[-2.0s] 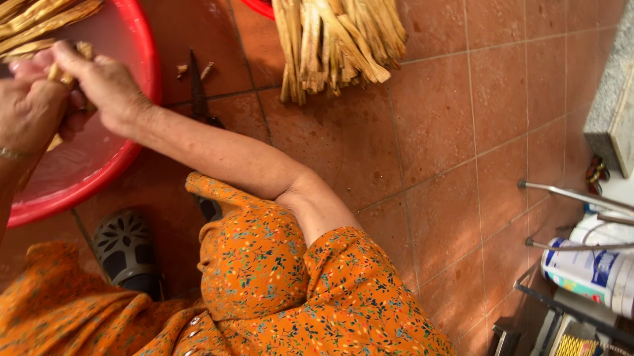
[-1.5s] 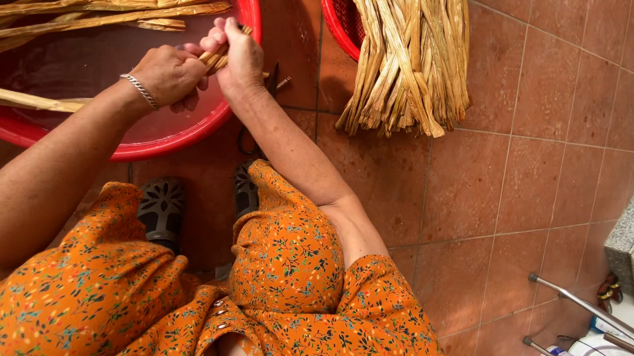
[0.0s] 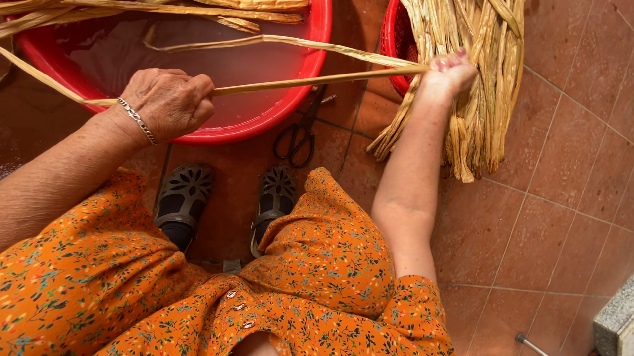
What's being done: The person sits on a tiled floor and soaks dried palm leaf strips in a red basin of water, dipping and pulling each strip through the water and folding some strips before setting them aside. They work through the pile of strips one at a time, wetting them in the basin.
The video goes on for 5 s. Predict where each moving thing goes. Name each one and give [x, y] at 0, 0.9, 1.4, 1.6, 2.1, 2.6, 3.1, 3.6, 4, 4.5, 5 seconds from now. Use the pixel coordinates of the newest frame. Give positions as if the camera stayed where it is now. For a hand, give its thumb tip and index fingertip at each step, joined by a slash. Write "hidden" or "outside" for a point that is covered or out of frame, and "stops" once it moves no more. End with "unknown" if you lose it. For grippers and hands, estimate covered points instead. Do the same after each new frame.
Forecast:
bundle of dried palm leaf strips: [287, 79] [254, 73] [245, 110] [223, 117] [224, 122] [225, 122] [229, 123] [222, 122] [276, 94] [262, 87] [273, 86]
left hand: [204, 98]/[196, 95] [177, 83]/[187, 51] [197, 23]/[190, 13] [206, 53]/[198, 35] [237, 57]/[234, 51] [234, 93]/[235, 107] [268, 68]/[268, 77] [268, 70]/[267, 94] [260, 90]/[259, 100] [222, 100]/[217, 104] [151, 90]/[148, 91]
right hand: [463, 56]/[462, 45] [384, 26]/[371, 19] [305, 51]/[298, 48] [298, 54]/[288, 52] [297, 58]/[280, 60] [291, 55]/[282, 44] [277, 60]/[265, 50] [295, 54]/[281, 50] [340, 44]/[331, 45] [415, 63]/[408, 56] [476, 77]/[478, 69]

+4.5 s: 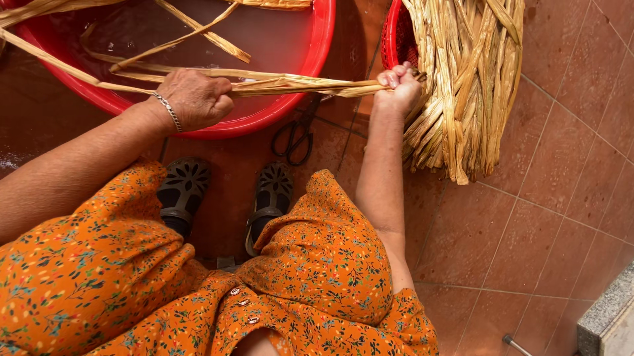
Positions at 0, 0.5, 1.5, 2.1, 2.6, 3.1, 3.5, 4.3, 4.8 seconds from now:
bundle of dried palm leaf strips: [263, 83] [273, 82] [293, 80] [263, 107] [271, 109] [276, 106] [301, 92] [314, 87] [298, 72]
left hand: [222, 95]/[216, 99] [149, 82]/[146, 83] [136, 74]/[135, 65] [234, 35]/[230, 32] [313, 67]/[311, 75] [313, 73]/[299, 84] [278, 87]/[264, 97] [149, 61]/[147, 60] [179, 33]/[176, 30]
right hand: [415, 66]/[409, 58] [474, 81]/[476, 74] [446, 52]/[434, 46] [315, 61]/[310, 57] [333, 58]/[318, 45] [352, 64]/[343, 63] [406, 75]/[399, 74] [501, 99]/[503, 92] [412, 25]/[399, 21]

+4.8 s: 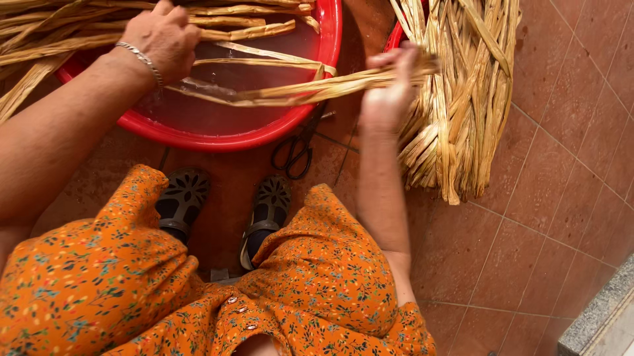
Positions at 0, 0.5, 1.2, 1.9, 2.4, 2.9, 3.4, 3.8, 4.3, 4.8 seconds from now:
bundle of dried palm leaf strips: [302, 91] [247, 117] [248, 118] [262, 120] [262, 125] [280, 109] [298, 99] [313, 93] [280, 94] [271, 114]
left hand: [188, 48]/[186, 44] [200, 57]/[195, 40] [210, 62]/[208, 59] [277, 81]/[279, 85] [286, 86]/[280, 104] [261, 103]/[257, 122] [188, 97]/[188, 101] [134, 89]/[135, 88] [207, 39]/[204, 32] [253, 72]/[256, 74]
right hand: [412, 55]/[401, 51] [284, 73]/[283, 67] [308, 66]/[298, 64] [285, 73]/[284, 67] [304, 71]/[295, 69] [365, 74]/[355, 73] [434, 93]/[428, 89] [467, 87]/[458, 82] [355, 58]/[341, 51] [319, 62]/[311, 52]

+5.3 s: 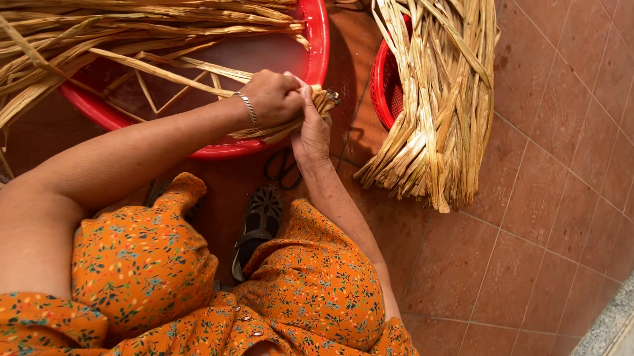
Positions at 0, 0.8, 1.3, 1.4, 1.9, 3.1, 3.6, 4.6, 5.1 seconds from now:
bundle of dried palm leaf strips: [263, 132] [299, 113] [309, 109] [313, 111] [345, 111] [397, 62] [305, 65] [278, 70] [323, 30]
left hand: [301, 91]/[297, 92] [268, 106]/[261, 113] [215, 108]/[211, 109] [206, 111]/[204, 110] [164, 102]/[158, 88] [239, 97]/[231, 100] [166, 82]/[163, 63] [157, 98]/[143, 68] [303, 69]/[297, 60]
right hand: [307, 88]/[296, 80] [387, 88]/[376, 91] [441, 114]/[436, 116] [446, 117]/[441, 118] [517, 136]/[505, 134] outside/[620, 34] [419, 5]/[416, 3] unknown

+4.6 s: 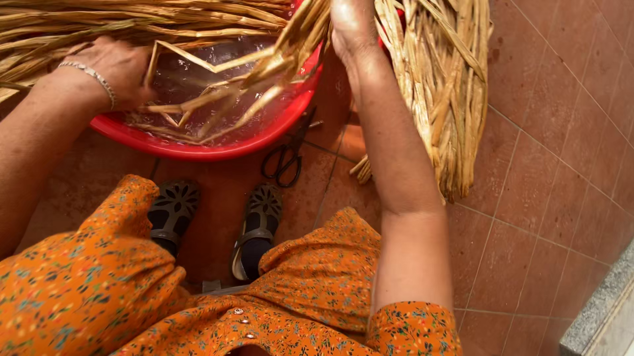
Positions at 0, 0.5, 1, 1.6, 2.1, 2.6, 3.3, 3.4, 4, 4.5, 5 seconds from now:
bundle of dried palm leaf strips: [272, 67] [316, 26] [375, 86] [486, 112] [447, 145] [460, 147] [460, 147] [460, 147] hidden hidden hidden
dried palm leaf strip: hidden hidden hidden hidden hidden hidden hidden hidden [205, 57] [153, 118] [149, 121]
left hand: [151, 100]/[135, 69] [298, 67]/[292, 58] [198, 102]/[187, 87] [345, 1]/outside [229, 86]/[234, 72] [195, 94]/[202, 80] [192, 114]/[197, 103] [184, 103]/[188, 92] [195, 63]/[187, 62] [223, 111]/[216, 109] [249, 91]/[252, 104]

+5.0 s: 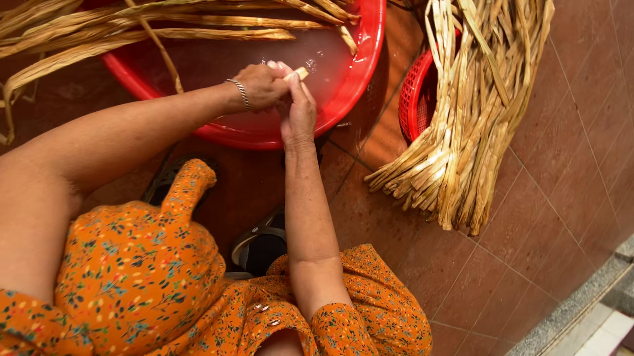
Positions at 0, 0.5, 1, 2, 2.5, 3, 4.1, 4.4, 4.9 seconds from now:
dried palm leaf strip: [178, 87] [215, 75] [211, 89] [270, 87] [233, 106] [231, 105] [223, 103] [282, 87] [291, 98]
dried palm leaf strip: hidden hidden hidden [106, 22] [173, 37] [148, 110] [131, 65] [127, 60] [150, 50]
left hand: [290, 79]/[288, 91] [289, 105]/[277, 106] [275, 115]/[262, 110] [191, 40]/[173, 34] [213, 100]/[207, 98] [127, 114]/[111, 114] [259, 68]/[259, 71] [266, 87]/[261, 93] [269, 103]/[257, 103]
right hand: [295, 74]/[280, 64] [356, 76]/[347, 73] [436, 113]/[435, 106] [431, 83]/[420, 81] [269, 68]/[253, 62] [285, 59]/[274, 57] [265, 64]/[252, 54] [283, 72]/[268, 69] [350, 72]/[346, 76]

